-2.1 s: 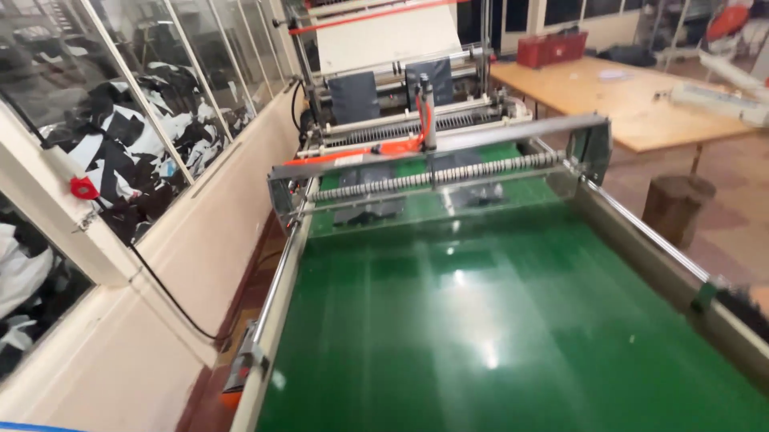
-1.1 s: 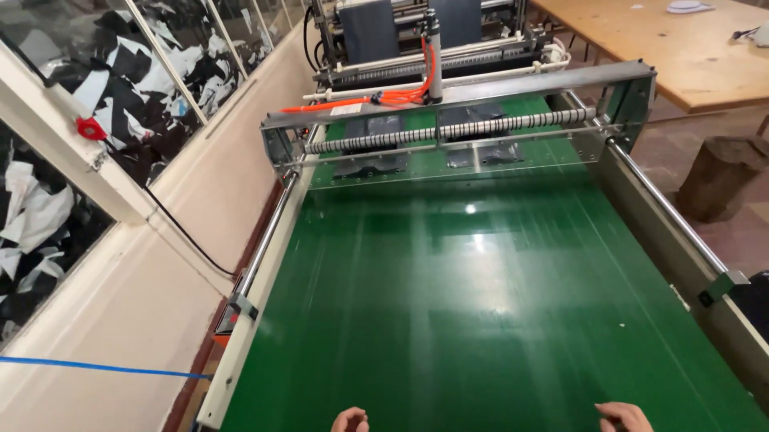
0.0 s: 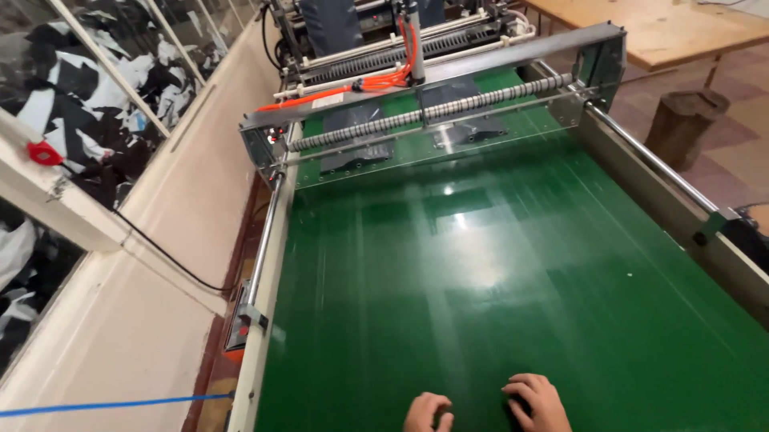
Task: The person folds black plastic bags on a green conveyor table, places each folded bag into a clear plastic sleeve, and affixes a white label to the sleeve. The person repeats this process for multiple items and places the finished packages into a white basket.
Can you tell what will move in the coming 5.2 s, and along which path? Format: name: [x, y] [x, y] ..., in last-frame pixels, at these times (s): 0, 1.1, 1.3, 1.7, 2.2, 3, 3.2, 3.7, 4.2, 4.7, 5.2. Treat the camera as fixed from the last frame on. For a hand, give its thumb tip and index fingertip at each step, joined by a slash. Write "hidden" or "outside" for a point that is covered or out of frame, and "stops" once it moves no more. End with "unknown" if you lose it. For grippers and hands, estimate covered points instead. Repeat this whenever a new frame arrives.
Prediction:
black plastic bag: [461, 116] [461, 116] [461, 116] [461, 116] [461, 116] [461, 116] [461, 116] [461, 116] [534, 283] [538, 285] [549, 337]
left hand: [449, 412]/[449, 403] [483, 415]/[477, 396] [481, 414]/[477, 396] [482, 414]/[478, 396] [484, 410]/[480, 395] [503, 401]/[501, 385] [513, 404]/[510, 388] [553, 400]/[552, 376] [571, 431]/[561, 393] [583, 431]/[552, 386] [528, 423]/[518, 414]
right hand: [509, 399]/[504, 389] [545, 399]/[540, 376] [545, 400]/[540, 377] [545, 400]/[541, 377] [559, 381]/[554, 363] [597, 315]/[609, 299] [599, 311]/[615, 296] [602, 283]/[635, 276] [628, 360]/[666, 372] [621, 348]/[634, 349] outside/[660, 381]

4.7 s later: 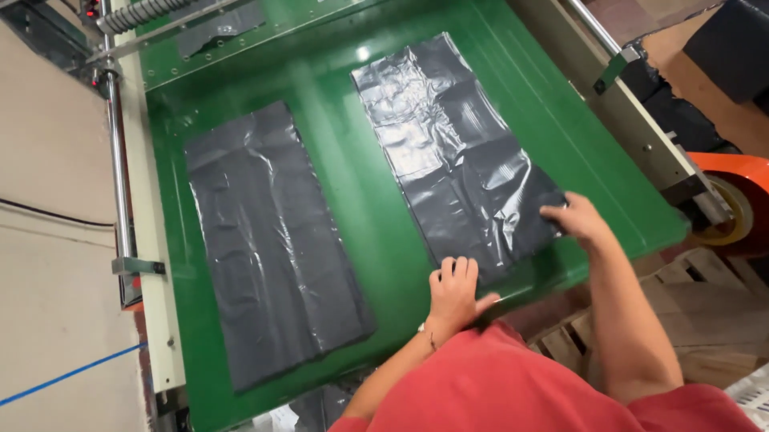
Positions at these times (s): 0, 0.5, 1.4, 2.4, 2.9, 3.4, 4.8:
black plastic bag: [457, 162] [468, 203] [455, 203] [455, 240] [460, 239] [457, 247] [461, 256]
left hand: [498, 297]/[471, 264] [447, 315]/[438, 308] [390, 185]/[379, 190] [365, 237]/[390, 236] [415, 238]/[384, 222] [459, 289]/[429, 243] [389, 322]/[355, 294]
right hand: [531, 212]/[542, 209] [606, 298]/[563, 244] [475, 153]/[483, 131] [525, 251]/[519, 247] [511, 257]/[503, 242] [460, 244]/[472, 203] [414, 288]/[410, 269]

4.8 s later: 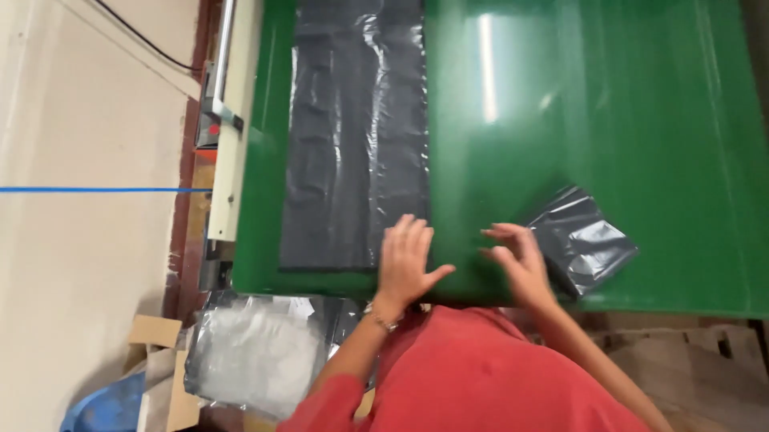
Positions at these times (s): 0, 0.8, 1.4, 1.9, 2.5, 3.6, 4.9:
black plastic bag: [358, 132] [356, 152] [408, 157] [409, 148] [409, 146] [399, 188] [419, 225]
left hand: [455, 270]/[430, 230] [371, 264]/[377, 252] [321, 113]/[319, 110] [337, 113]/[333, 116] [393, 118]/[403, 117] [380, 173]/[369, 143] [364, 190]/[388, 228]
right hand: [493, 249]/[496, 228] [395, 247]/[394, 249] [460, 131]/[464, 124] [445, 67]/[464, 54] [433, 82]/[436, 62] [394, 221]/[399, 162] [427, 257]/[425, 259]

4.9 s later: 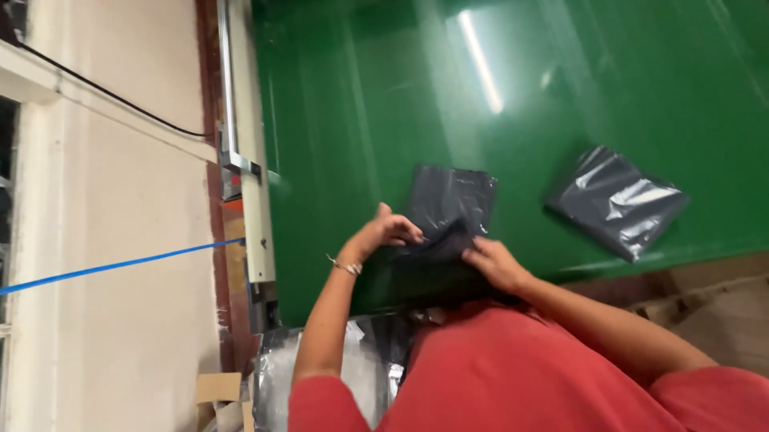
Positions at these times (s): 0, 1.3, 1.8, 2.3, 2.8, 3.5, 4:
black plastic bag: [616, 203] [623, 204] [627, 211] [621, 191] [581, 219] [518, 214] [512, 240]
black plastic bag: [447, 224] [640, 201] [643, 208] [633, 189] [582, 225] [512, 219] [508, 244]
clear plastic sleeve: hidden hidden hidden hidden hidden [309, 391] [291, 388]
left hand: [386, 201]/[418, 233] [607, 166]/[597, 145] [610, 174]/[592, 153] [616, 171]/[572, 148] [576, 214]/[553, 188] [355, 395]/[353, 394] [310, 348]/[318, 353]
right hand: [463, 253]/[461, 255] [657, 212]/[703, 172] [653, 222]/[733, 184] [602, 236]/[627, 193] [586, 211]/[573, 193] [511, 207]/[516, 199] [515, 221]/[510, 213]

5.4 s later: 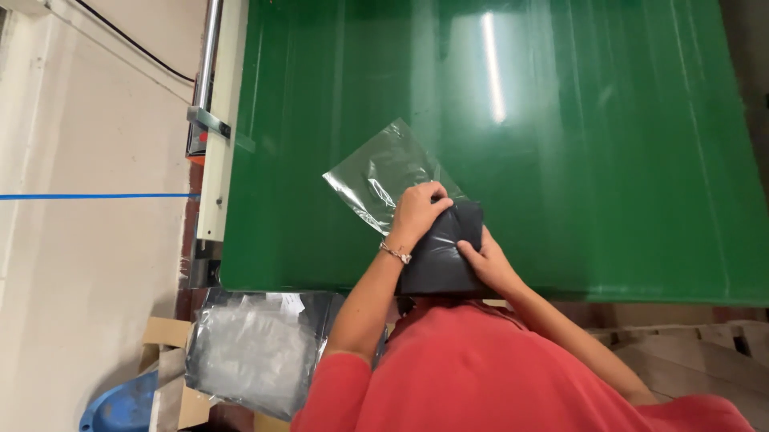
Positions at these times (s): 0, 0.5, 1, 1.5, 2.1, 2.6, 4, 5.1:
black plastic bag: [445, 250] [445, 253] [423, 232] [391, 194] [385, 171] [376, 179] [376, 179] [372, 172]
black plastic bag: [445, 250] [445, 253] [423, 232] [391, 194] [385, 171] [376, 179] [376, 179] [372, 172]
clear plastic sleeve: [387, 180] [403, 184] [388, 181] [379, 183] [379, 171] [373, 179] [373, 179] [375, 168]
white label: hidden hidden hidden hidden hidden [273, 298] [357, 271] [382, 172]
left hand: [453, 200]/[446, 199] [470, 224]/[458, 214] [412, 213]/[413, 213] [418, 212]/[419, 213] [401, 256]/[400, 251] [288, 298]/[273, 300] [348, 266]/[342, 267] [406, 214]/[399, 222]
right hand: [459, 239]/[465, 224] [443, 234]/[453, 220] [437, 245]/[439, 232] [414, 216]/[417, 210] [411, 172]/[404, 166] [456, 191]/[457, 170] [372, 269]/[368, 267] [389, 185]/[391, 184]

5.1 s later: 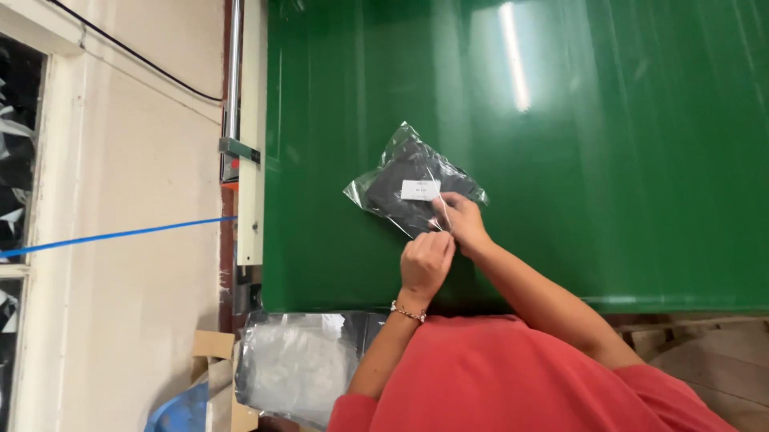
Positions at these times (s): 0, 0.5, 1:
black plastic bag: [411, 192] [408, 184] [376, 189]
black plastic bag: [411, 192] [408, 184] [376, 189]
clear plastic sleeve: [415, 188] [412, 187] [390, 192]
white label: [421, 190] [410, 177] [378, 183]
left hand: [452, 236]/[445, 245] [430, 247]/[419, 240] [425, 209]/[420, 204]
right hand: [429, 203]/[430, 200] [447, 217]/[458, 198] [463, 195]/[433, 198]

